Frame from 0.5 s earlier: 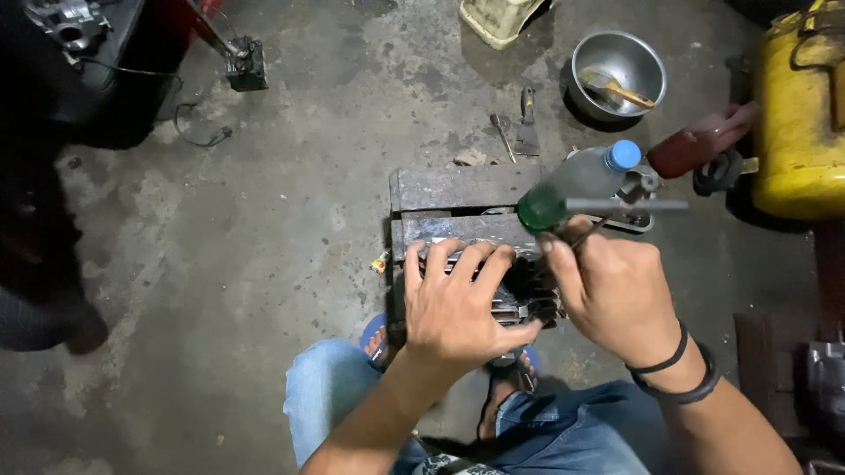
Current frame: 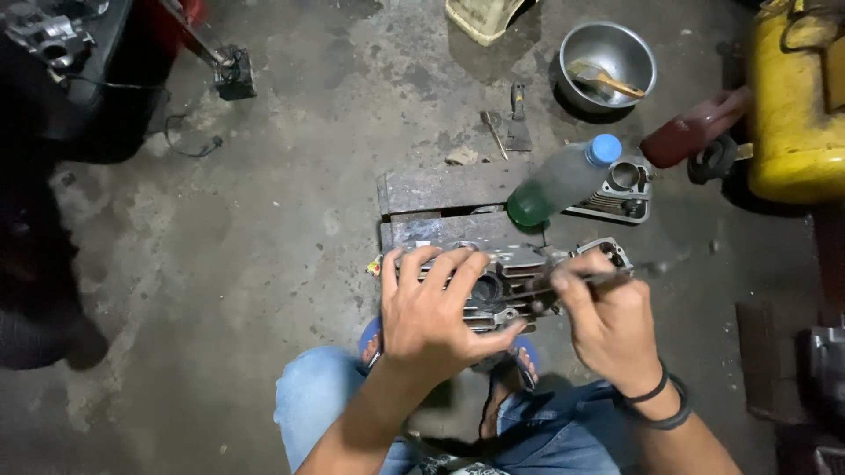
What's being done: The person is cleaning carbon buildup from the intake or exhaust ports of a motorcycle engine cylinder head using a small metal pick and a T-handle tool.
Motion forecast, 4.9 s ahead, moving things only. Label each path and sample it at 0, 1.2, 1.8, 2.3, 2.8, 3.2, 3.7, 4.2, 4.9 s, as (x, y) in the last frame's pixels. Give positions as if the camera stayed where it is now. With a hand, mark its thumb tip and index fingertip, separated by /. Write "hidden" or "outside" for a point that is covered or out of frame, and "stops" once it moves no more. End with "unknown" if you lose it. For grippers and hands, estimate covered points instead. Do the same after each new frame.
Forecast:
T-handle tool with thin metal pick: (605, 277) (632, 300) (619, 321) (623, 337) (624, 328) (616, 311) (612, 302) (619, 307) (616, 308)
left hand: (523, 317)/(486, 258) (510, 327)/(492, 257) (506, 326)/(486, 254) (514, 328)/(485, 257) (514, 326)/(482, 255) (518, 331)/(484, 256) stops
right hand: (560, 275)/(552, 289) (557, 301)/(554, 295) (539, 312)/(536, 310) (553, 315)/(545, 308) (553, 292)/(537, 301) (548, 296)/(536, 309) (547, 292)/(532, 298) stops

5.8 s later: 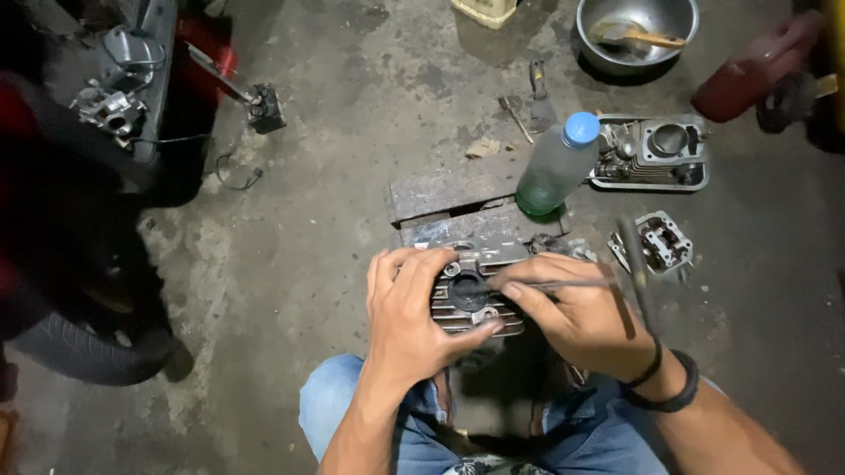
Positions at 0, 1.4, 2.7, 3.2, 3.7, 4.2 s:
T-handle tool with thin metal pick: (588, 282) (575, 281) (577, 329) (595, 308) (578, 321) (581, 314)
left hand: (503, 326)/(457, 253) (492, 336)/(462, 264) (500, 323)/(468, 257) (503, 322)/(460, 257) (491, 312)/(442, 248) (490, 313)/(443, 249)
right hand: (509, 280)/(496, 288) (505, 306)/(509, 300) (516, 299)/(514, 299) (521, 292)/(519, 293) (501, 286)/(493, 280) (489, 287)/(483, 285)

